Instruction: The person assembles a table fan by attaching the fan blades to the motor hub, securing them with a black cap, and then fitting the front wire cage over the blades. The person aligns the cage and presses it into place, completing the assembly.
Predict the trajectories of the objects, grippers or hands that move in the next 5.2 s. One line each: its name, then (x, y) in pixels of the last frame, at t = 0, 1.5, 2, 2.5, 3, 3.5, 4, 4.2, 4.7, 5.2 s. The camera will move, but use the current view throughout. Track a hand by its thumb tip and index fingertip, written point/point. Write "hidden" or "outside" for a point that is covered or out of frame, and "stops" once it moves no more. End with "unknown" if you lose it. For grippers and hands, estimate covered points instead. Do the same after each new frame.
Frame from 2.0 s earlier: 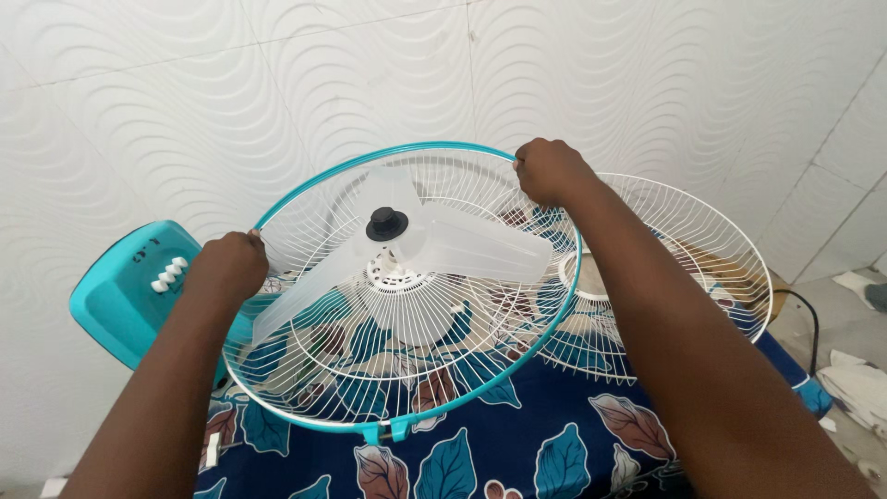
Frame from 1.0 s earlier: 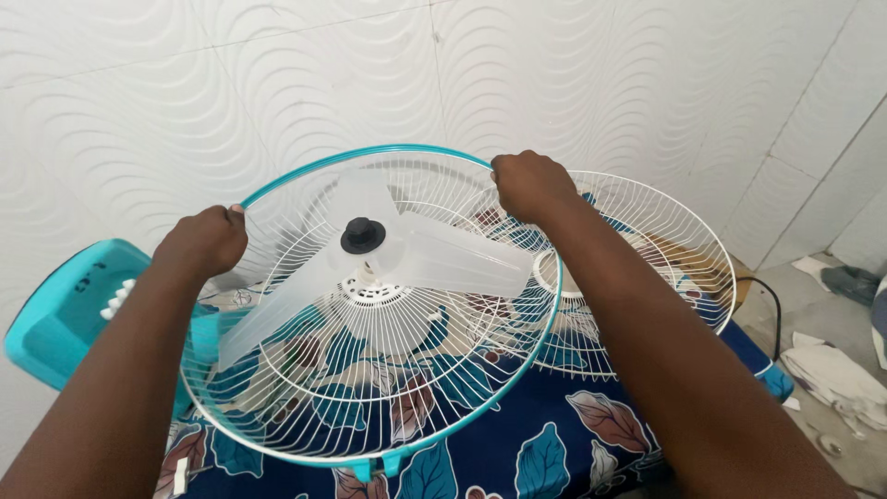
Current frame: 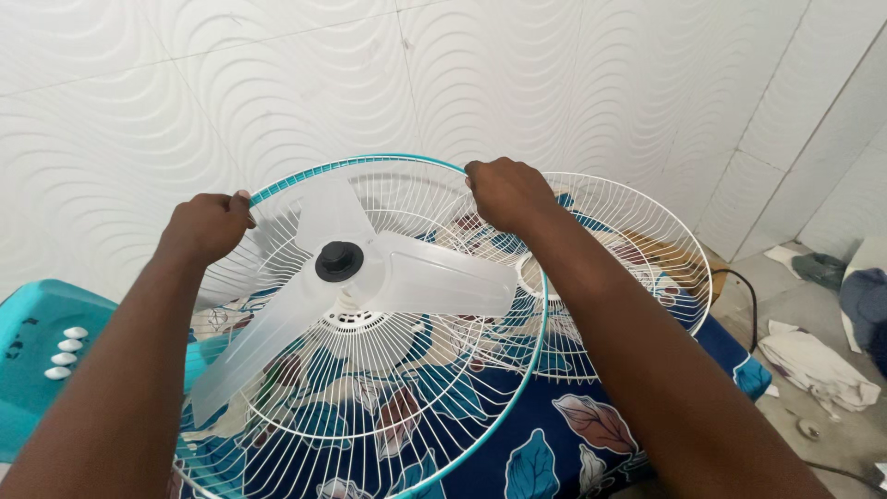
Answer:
teal plastic rim ring: (358, 330) (357, 325) (349, 329) (346, 318) (345, 316) (342, 314) (342, 315) (340, 316) (331, 314) (333, 315)
teal table fan with blades and rear cage: (345, 312) (343, 310) (345, 311) (342, 300) (337, 299) (331, 302) stops
left hand: (245, 197)/(249, 228) (240, 203)/(240, 223) (228, 222)/(225, 214) (166, 287)/(166, 271) (155, 337)/(165, 317) (151, 338)/(153, 320) (145, 357)/(155, 362) (131, 385)/(135, 364) (134, 387)/(149, 372) (143, 384)/(143, 363)
right hand: (475, 185)/(480, 187) (466, 184)/(476, 184) (468, 185)/(481, 187) (473, 191)/(486, 191) (477, 192)/(492, 193) (510, 227)/(493, 195) (514, 234)/(511, 224) (509, 234)/(516, 221) (506, 242)/(509, 253) (519, 252)/(520, 267)

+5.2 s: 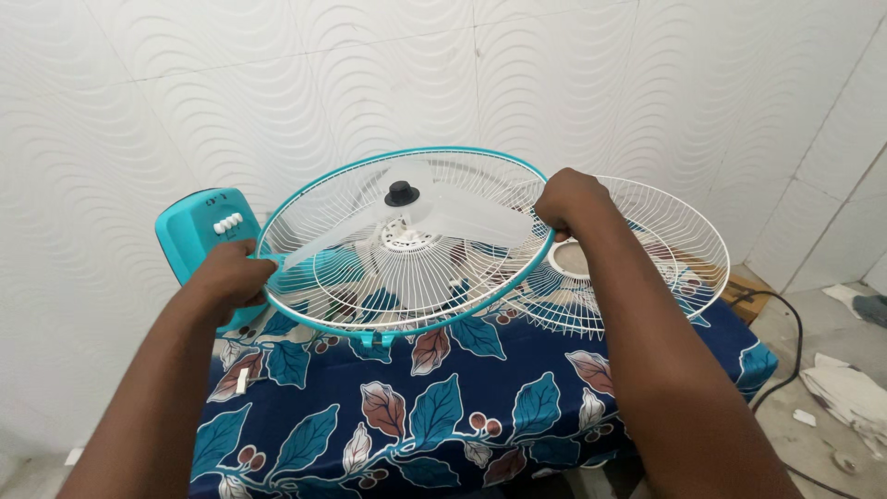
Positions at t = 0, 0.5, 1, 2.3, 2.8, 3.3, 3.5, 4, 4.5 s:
left hand: (272, 267)/(270, 258) (290, 282)/(243, 270) (368, 343)/(333, 282) (340, 301)/(334, 281) (272, 242)/(272, 246) (260, 234)/(296, 256) (263, 226)/(282, 243) (285, 213)/(280, 238) (287, 209)/(285, 212)
right hand: (557, 216)/(557, 228) (555, 216)/(557, 228) (539, 202)/(558, 179) (513, 246)/(516, 223) (532, 201)/(546, 210) (544, 195)/(565, 176) (545, 175)/(555, 175) (529, 166)/(544, 177) (531, 153)/(535, 146)

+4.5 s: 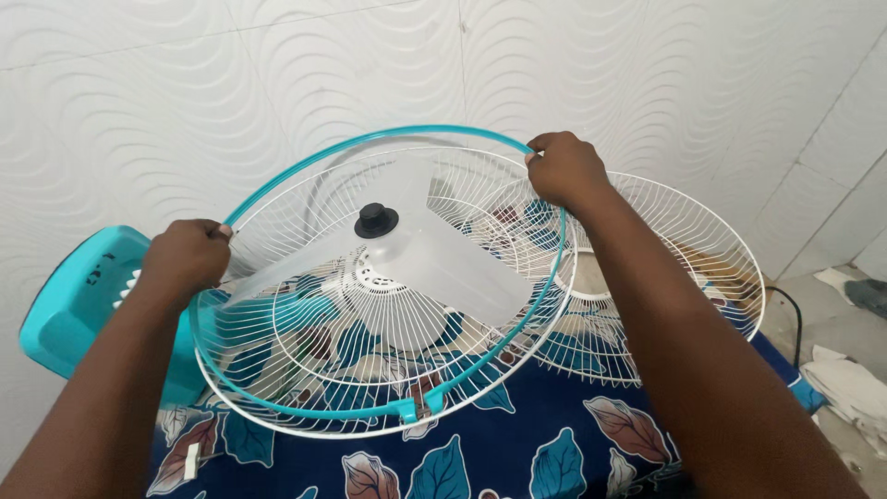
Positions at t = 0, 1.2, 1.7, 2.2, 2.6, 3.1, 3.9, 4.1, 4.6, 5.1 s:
teal plastic rim ring: (381, 272) (385, 289) (389, 299) (381, 294) (389, 282) (388, 281) (392, 280) (390, 283) (386, 291) (386, 292)
left hand: (227, 234)/(225, 236) (229, 253)/(220, 255) (231, 257)/(221, 263) (215, 262)/(215, 262) (216, 260)/(217, 253) (222, 251)/(216, 248) (239, 252)/(237, 242) (233, 235)/(239, 244) (230, 247)/(235, 258) (234, 243)/(235, 254)
right hand: (526, 156)/(529, 146) (534, 169)/(534, 172) (550, 197)/(542, 176) (562, 222)/(556, 196) (563, 193)/(561, 183) (563, 194)/(561, 202) (551, 183)/(546, 191) (544, 185)/(544, 190) (545, 181)/(544, 182) (546, 180)/(537, 184)

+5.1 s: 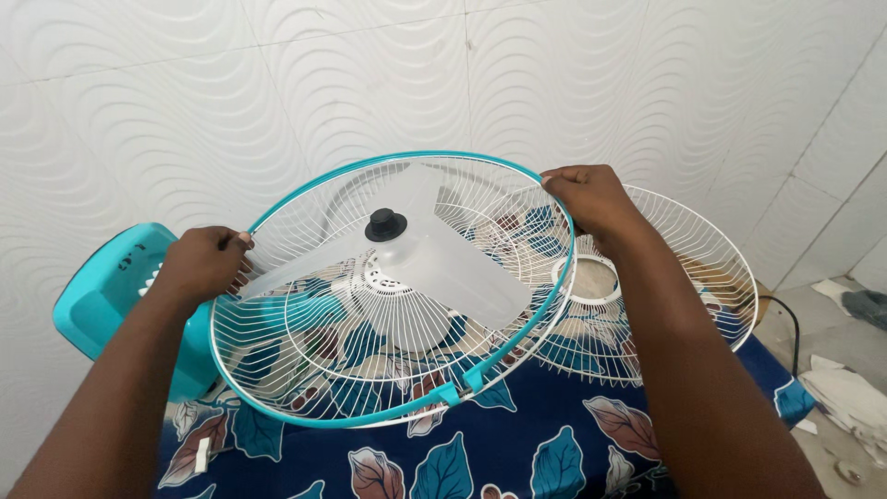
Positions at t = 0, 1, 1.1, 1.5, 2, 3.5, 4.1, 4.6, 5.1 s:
teal plastic rim ring: (392, 288) (392, 274) (395, 272) (396, 263) (399, 263) (397, 269) (400, 277) stops
left hand: (249, 238)/(248, 249) (223, 274)/(237, 256) (226, 276)/(238, 256) (227, 273)/(222, 265) (222, 297)/(214, 273) (249, 371)/(234, 338) (256, 386)/(269, 365) (252, 382)/(266, 361) (256, 379)/(264, 362)
right hand: (546, 183)/(538, 188) (558, 196)/(553, 191) (558, 196)/(554, 189) (561, 194)/(557, 191) (560, 203)/(554, 199) (573, 226)/(558, 217) (592, 247)/(566, 232) (523, 340)/(551, 267) (508, 353)/(536, 295)

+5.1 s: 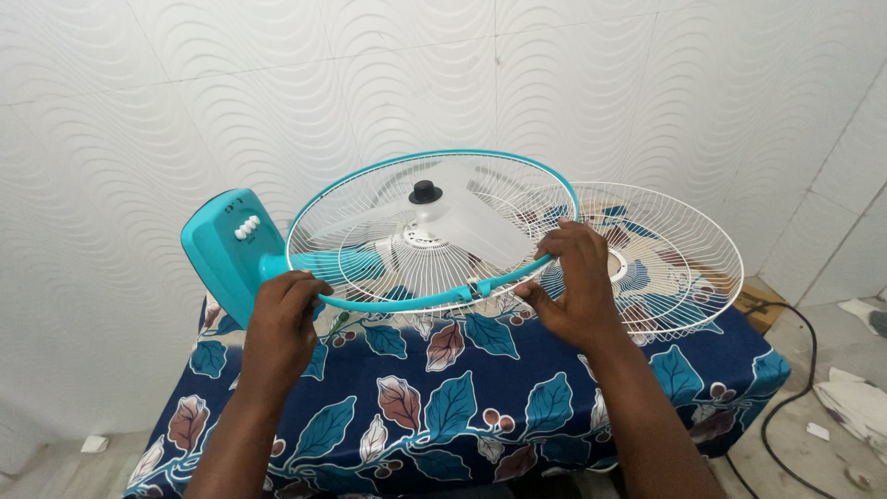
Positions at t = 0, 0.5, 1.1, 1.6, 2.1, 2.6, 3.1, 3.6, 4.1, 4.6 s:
teal plastic rim ring: (432, 230) (433, 229) (436, 228) (437, 228) (437, 228) (436, 228) (434, 226) (436, 227) (430, 257) (428, 254)
left hand: (320, 302)/(327, 288) (323, 299)/(329, 286) (320, 304)/(332, 288) (320, 304)/(332, 287) (339, 310)/(341, 285) (321, 301)/(355, 272) (321, 299)/(350, 272) (331, 302)/(331, 284) (307, 273)/(315, 281) (293, 261)/(300, 272)
right hand: (513, 290)/(538, 250) (497, 295)/(516, 266) (496, 304)/(521, 272) (498, 302)/(530, 269) (507, 296)/(527, 272) (515, 284)/(510, 258) (513, 284)/(504, 257) (515, 289)/(526, 270) (528, 278)/(535, 260) (528, 277)/(534, 257)

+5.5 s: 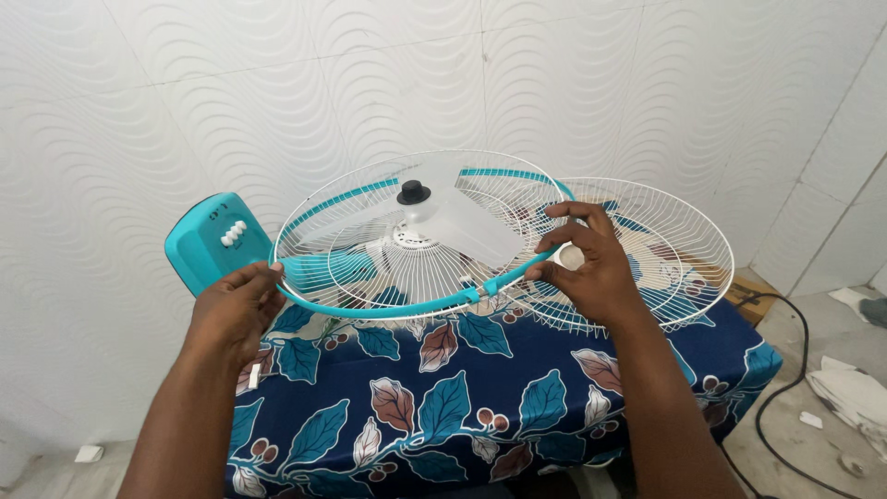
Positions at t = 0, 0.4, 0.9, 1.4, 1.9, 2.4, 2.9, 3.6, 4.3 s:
left hand: (276, 267)/(279, 270) (275, 270)/(277, 270) (283, 258)/(282, 263) (289, 244)/(284, 244) (290, 252)/(284, 245) (290, 253)/(285, 243) (292, 255)/(285, 245) (293, 263)/(282, 247) (287, 231)/(294, 243)
right hand: (522, 278)/(537, 252) (520, 283)/(537, 257) (519, 271)/(533, 238) (521, 259)/(534, 226) (552, 212)/(534, 190) (546, 216)/(530, 168) (551, 207)/(561, 156) (558, 178)/(557, 162) (557, 192)/(558, 192)

